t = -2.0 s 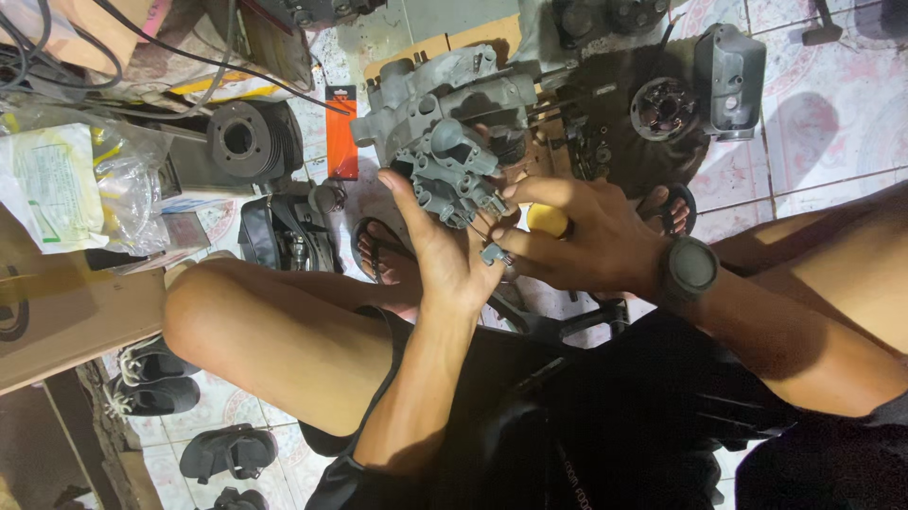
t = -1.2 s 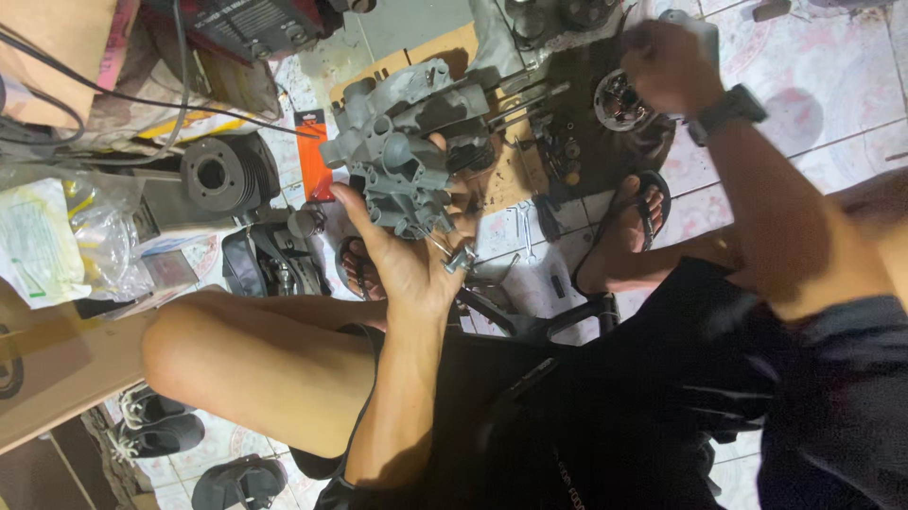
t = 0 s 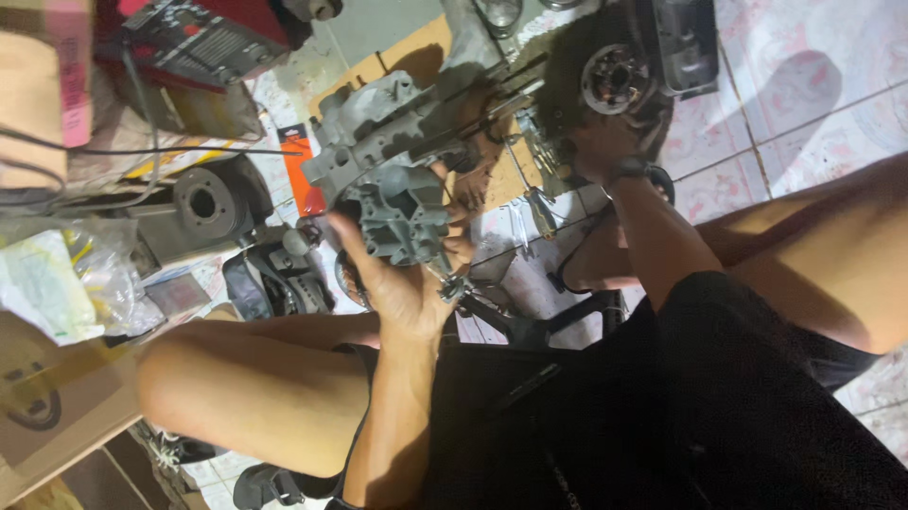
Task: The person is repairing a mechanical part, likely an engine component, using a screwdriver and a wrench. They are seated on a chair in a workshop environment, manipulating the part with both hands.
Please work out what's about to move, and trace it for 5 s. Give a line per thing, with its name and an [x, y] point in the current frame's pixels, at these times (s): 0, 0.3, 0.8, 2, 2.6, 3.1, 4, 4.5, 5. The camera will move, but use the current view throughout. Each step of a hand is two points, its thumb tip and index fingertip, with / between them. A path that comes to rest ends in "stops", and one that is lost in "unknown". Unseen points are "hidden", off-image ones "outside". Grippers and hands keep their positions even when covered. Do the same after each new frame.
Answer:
grey metal carburetor: [402, 215] [388, 221] [346, 234] [335, 261] [327, 272] [365, 246] [369, 244] [373, 244] [352, 286]
yellow and black screwdriver: hidden hidden [552, 217] [442, 331] [441, 326] [457, 309] [458, 313] [475, 303] [473, 326]
left hand: [331, 228]/[438, 174] [316, 222]/[407, 187] [270, 246]/[347, 193] [274, 290]/[379, 211] [260, 318]/[364, 233] [309, 273]/[381, 214] [333, 259]/[370, 228] [354, 256]/[327, 219] [421, 331]/[285, 230]
right hand: [582, 158]/[565, 144] [569, 166]/[594, 142] [504, 222]/[512, 184] [400, 337]/[396, 322] [394, 333]/[395, 310] [400, 318]/[438, 285] [400, 307]/[408, 259] [418, 304]/[414, 263] [409, 339]/[410, 293]

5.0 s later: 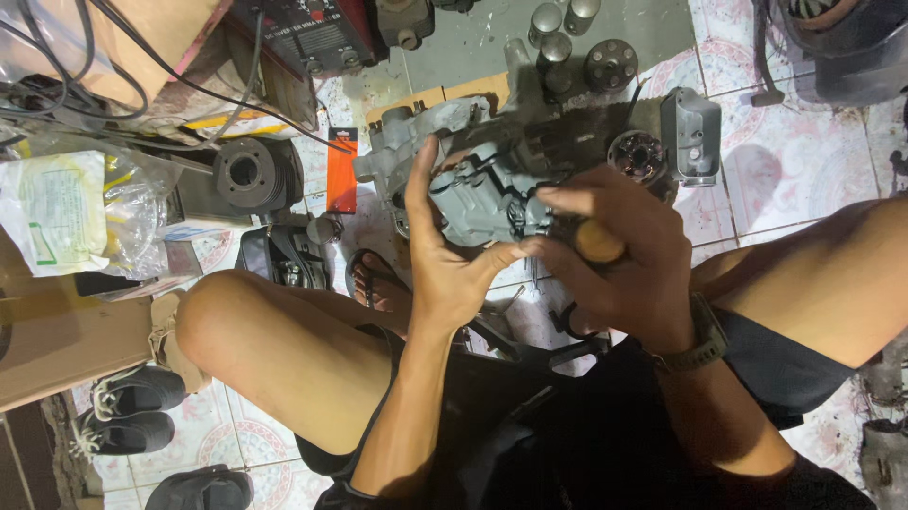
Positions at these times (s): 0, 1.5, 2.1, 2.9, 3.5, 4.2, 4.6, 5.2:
grey metal carburetor: [487, 200] [491, 241] [492, 239] [490, 237] [494, 234] [506, 237] stops
yellow and black screwdriver: [596, 239] [584, 232] [582, 222] [570, 215] [571, 207] [570, 195] [571, 199] [577, 202]
left hand: [531, 253]/[429, 151] [524, 268]/[495, 202] [520, 260]/[496, 202] [514, 254]/[487, 204] [513, 251]/[487, 204] [491, 245]/[487, 206] [505, 253]/[490, 209] [516, 258]/[497, 214]
right hand: [530, 249]/[547, 206] [540, 254]/[511, 217] [541, 249]/[517, 218] [526, 237]/[516, 218] [524, 231]/[520, 215] [520, 224]/[511, 215] [519, 236]/[527, 215] [532, 243]/[514, 212]

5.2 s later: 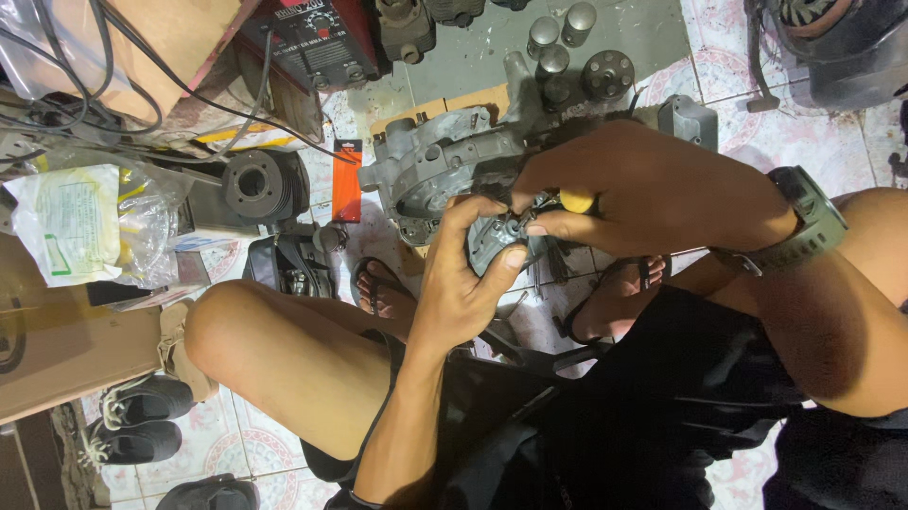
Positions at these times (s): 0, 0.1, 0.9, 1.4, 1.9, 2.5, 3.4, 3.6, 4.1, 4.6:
grey metal carburetor: [502, 238] [503, 239] [500, 244] [513, 236] [523, 237] [523, 233] [515, 232] [517, 230] [523, 227] [530, 235]
yellow and black screwdriver: [573, 201] [575, 203] [562, 211] [618, 119] [603, 122] [595, 125] [563, 135] [555, 151] [561, 144] [562, 143]
right hand: [531, 241]/[513, 213] [533, 244]/[515, 218] [524, 240]/[510, 227] [603, 152]/[617, 95] [571, 151]/[617, 81] [538, 150]/[618, 79] [536, 182]/[591, 80] [534, 200]/[535, 152] [565, 184]/[562, 97] [540, 186]/[589, 116]

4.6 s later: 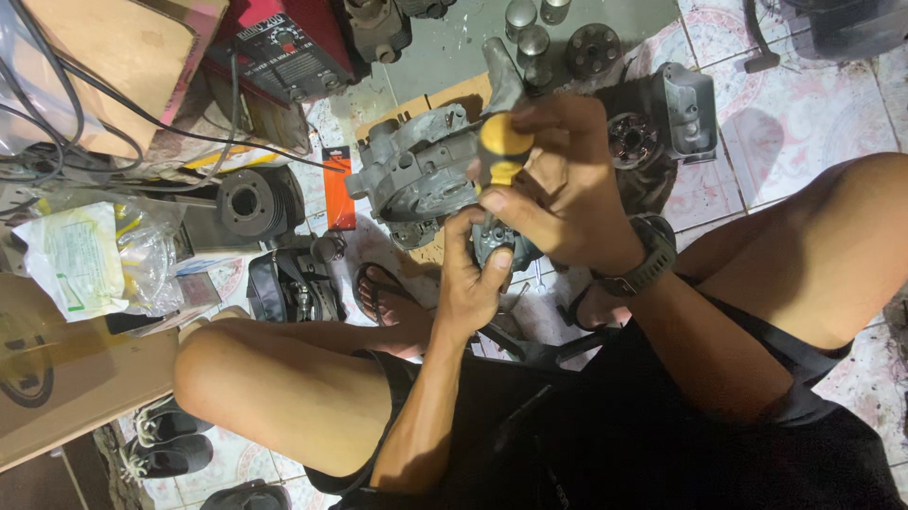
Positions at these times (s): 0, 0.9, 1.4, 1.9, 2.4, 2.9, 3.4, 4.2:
yellow and black screwdriver: [504, 156] [498, 159] [509, 156] [499, 158] [502, 154] [529, 133] [522, 140] [522, 144]
right hand: [490, 200]/[523, 128] [516, 173]/[506, 127] [491, 199]/[521, 134] [506, 193]/[505, 128] [492, 198]/[507, 125] [520, 164]/[536, 91] [553, 180]/[527, 106] [499, 193]/[517, 101]

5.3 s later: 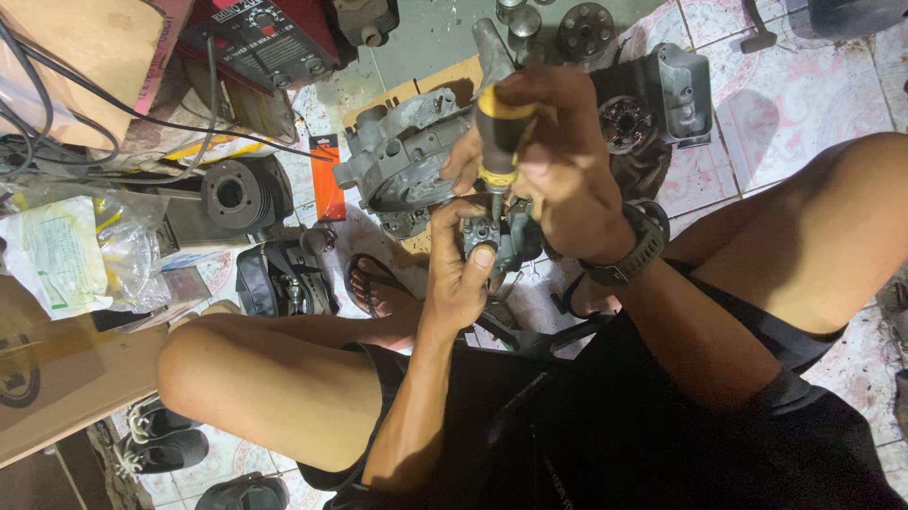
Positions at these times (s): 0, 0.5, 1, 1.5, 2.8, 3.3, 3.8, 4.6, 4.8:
yellow and black screwdriver: [501, 139] [491, 144] [490, 135] [492, 148] [489, 152] [499, 148] [488, 149] [484, 154] [502, 146]
right hand: [572, 173]/[481, 134] [503, 167]/[497, 105] [480, 180]/[502, 102] [474, 201]/[462, 142] [501, 175]/[495, 122] [490, 187]/[502, 119] [506, 163]/[493, 115] [497, 183]/[488, 121] [491, 213]/[493, 118]

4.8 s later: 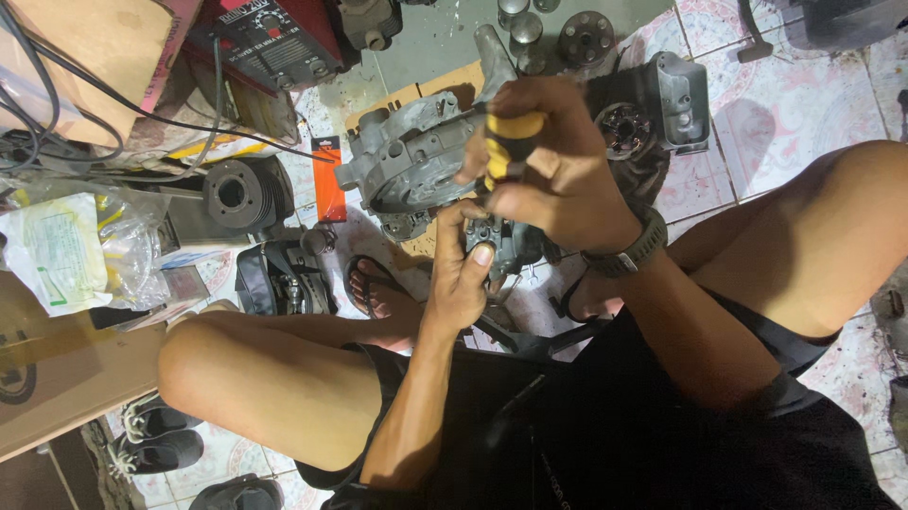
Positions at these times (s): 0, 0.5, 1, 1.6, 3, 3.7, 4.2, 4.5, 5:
yellow and black screwdriver: [508, 144] [492, 154] [513, 141] [497, 146] [509, 144] [504, 145] [501, 151] [511, 148] [501, 156]
left hand: [486, 255]/[484, 226] [485, 255]/[483, 225] [480, 250]/[474, 223] [468, 245]/[459, 220] [473, 250]/[468, 218] stops
right hand: [496, 210]/[500, 116] [512, 178]/[493, 130] [494, 197]/[528, 114] [501, 187]/[504, 108] [479, 202]/[522, 117] [480, 207]/[508, 115] [496, 198]/[509, 125] [483, 203]/[520, 124] [499, 194]/[502, 131]

